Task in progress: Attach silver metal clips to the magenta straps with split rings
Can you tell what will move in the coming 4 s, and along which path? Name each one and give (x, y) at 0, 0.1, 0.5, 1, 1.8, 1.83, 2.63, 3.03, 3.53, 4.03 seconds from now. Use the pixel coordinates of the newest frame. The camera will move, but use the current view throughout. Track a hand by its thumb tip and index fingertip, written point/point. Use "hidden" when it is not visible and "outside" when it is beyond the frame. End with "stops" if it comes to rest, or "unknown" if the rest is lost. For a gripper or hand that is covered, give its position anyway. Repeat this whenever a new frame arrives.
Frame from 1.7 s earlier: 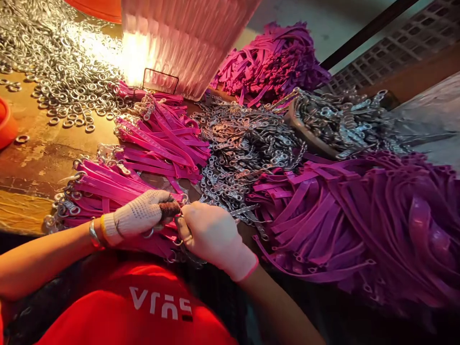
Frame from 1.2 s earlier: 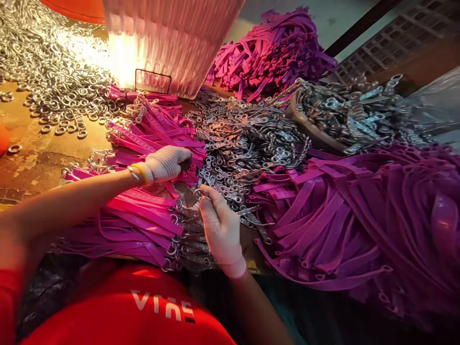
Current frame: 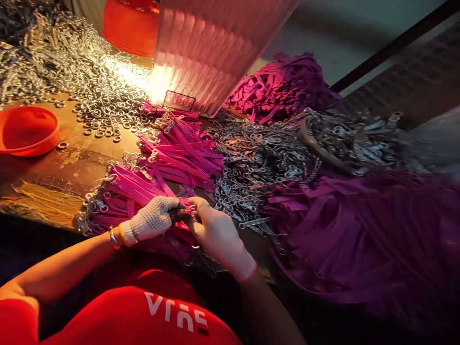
silver clip with split ring: (191, 210) (190, 214) (204, 213) hidden hidden hidden hidden hidden hidden hidden
magenta strap: (164, 186) (165, 186) (180, 194) hidden hidden hidden hidden hidden hidden hidden
silver clip with split ring: hidden hidden hidden hidden (203, 199) (204, 199) (203, 201) (205, 203) (207, 184) (223, 185)
bunch of split rings: hidden hidden hidden hidden (176, 227) (175, 227) (174, 225) (178, 214) hidden hidden
left hand: (187, 212)/(185, 218) (184, 215)/(182, 222) (150, 175)/(155, 171) (176, 186)/(183, 182) (207, 205)/(206, 203) (207, 204)/(204, 206) (197, 199)/(188, 213) (193, 188)/(197, 198) (206, 176)/(200, 183) (205, 177)/(205, 175)
right hand: (190, 217)/(190, 205) (190, 218)/(191, 213) (196, 217)/(204, 216) (251, 226)/(243, 221) (208, 198)/(206, 188) (209, 196)/(208, 187) (208, 205)/(203, 187) (210, 201)/(205, 202) (206, 189)/(199, 191) (225, 184)/(217, 179)

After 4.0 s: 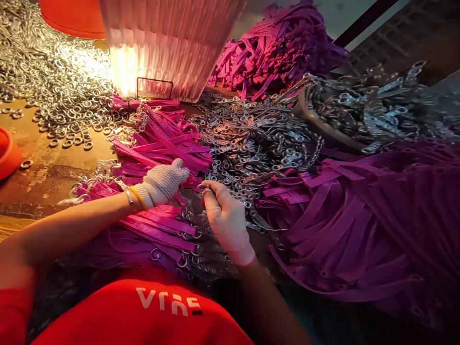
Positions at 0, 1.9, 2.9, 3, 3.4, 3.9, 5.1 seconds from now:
silver clip with split ring: hidden hidden (190, 239) (193, 230) (196, 220) (177, 224) (205, 236)
magenta strap: hidden hidden hidden hidden hidden (138, 200) (156, 214)
right hand: (206, 191)/(198, 184) (252, 215)/(254, 212) (186, 251)/(178, 245) (194, 242)/(186, 234) (200, 226)/(192, 210) (180, 226)/(176, 215) (210, 236)/(215, 226)

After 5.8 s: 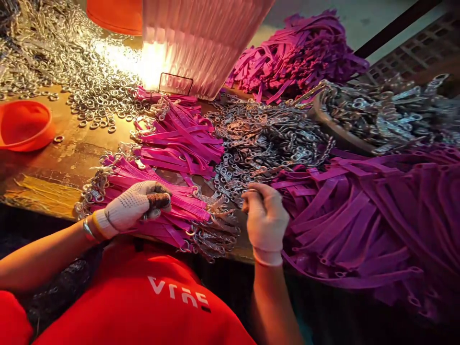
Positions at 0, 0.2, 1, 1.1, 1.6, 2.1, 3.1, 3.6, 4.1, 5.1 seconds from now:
silver clip with split ring: (243, 198) (183, 199) (181, 205) (184, 209) (220, 188) (212, 193) (199, 196) (242, 231) (216, 207) hidden
magenta strap: hidden hidden hidden hidden hidden hidden (173, 168) (171, 175) (170, 184) hidden
left hand: (171, 198)/(168, 203) (176, 201)/(173, 204) (180, 202)/(177, 198) (183, 207)/(177, 205) unknown
right hand: (248, 195)/(245, 188) (183, 207)/(180, 191) (182, 206)/(177, 205) (185, 207)/(183, 212) (220, 194)/(213, 191) (228, 196)/(222, 187) (202, 200)/(197, 188) (191, 212)/(193, 209) (218, 211)/(223, 206) (195, 203)/(188, 196)

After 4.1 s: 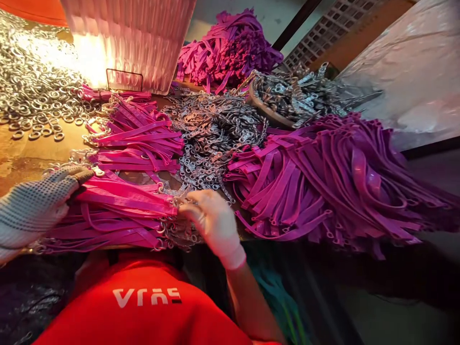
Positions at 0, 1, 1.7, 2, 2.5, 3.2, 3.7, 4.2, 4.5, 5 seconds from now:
silver clip with split ring: hidden (153, 201) (145, 216) (165, 186) (167, 178) (151, 188) (196, 207) (185, 196) hidden hidden
magenta strap: hidden hidden hidden hidden hidden (121, 172) (122, 178) (130, 185) hidden hidden
right hand: (183, 206)/(188, 200) (156, 204)/(148, 199) (146, 217)/(154, 231) (161, 193)/(159, 191) (170, 180)/(163, 175) (157, 191)/(153, 183) (149, 209)/(154, 203) (196, 186)/(198, 186) (217, 178)/(219, 174) (212, 183)/(211, 181)

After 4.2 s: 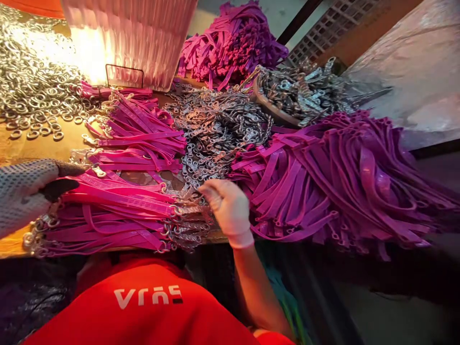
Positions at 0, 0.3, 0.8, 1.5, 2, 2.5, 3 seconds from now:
silver clip with split ring: hidden hidden hidden (145, 209) (155, 198) (166, 189) (171, 179)
magenta strap: hidden hidden hidden hidden hidden (151, 128) (135, 144)
left hand: (69, 189)/(79, 172) (116, 164)/(141, 182) (138, 206)/(136, 207) (140, 219)/(143, 204) (144, 193)/(144, 184) (177, 136)/(176, 133) (156, 169)/(163, 173)
right hand: (200, 187)/(201, 187) (221, 178)/(222, 173) (216, 182)/(214, 181) (147, 214)/(140, 200) (151, 207)/(156, 209) (168, 196)/(165, 184) (177, 182)/(170, 172)

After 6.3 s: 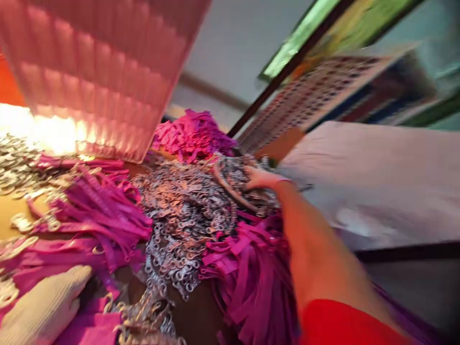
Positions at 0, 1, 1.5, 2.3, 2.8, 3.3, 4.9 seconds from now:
handful of silver clips: (253, 182) (263, 167) (288, 152) (193, 290) outside stops
silver clip with split ring: hidden hidden hidden hidden hidden (158, 270) outside
right hand: (243, 165)/(245, 166) (243, 172)/(249, 169) (290, 155)/(298, 154) (199, 311)/(186, 278) (169, 272)/(168, 264) (159, 275)/(152, 262) outside/(118, 332)

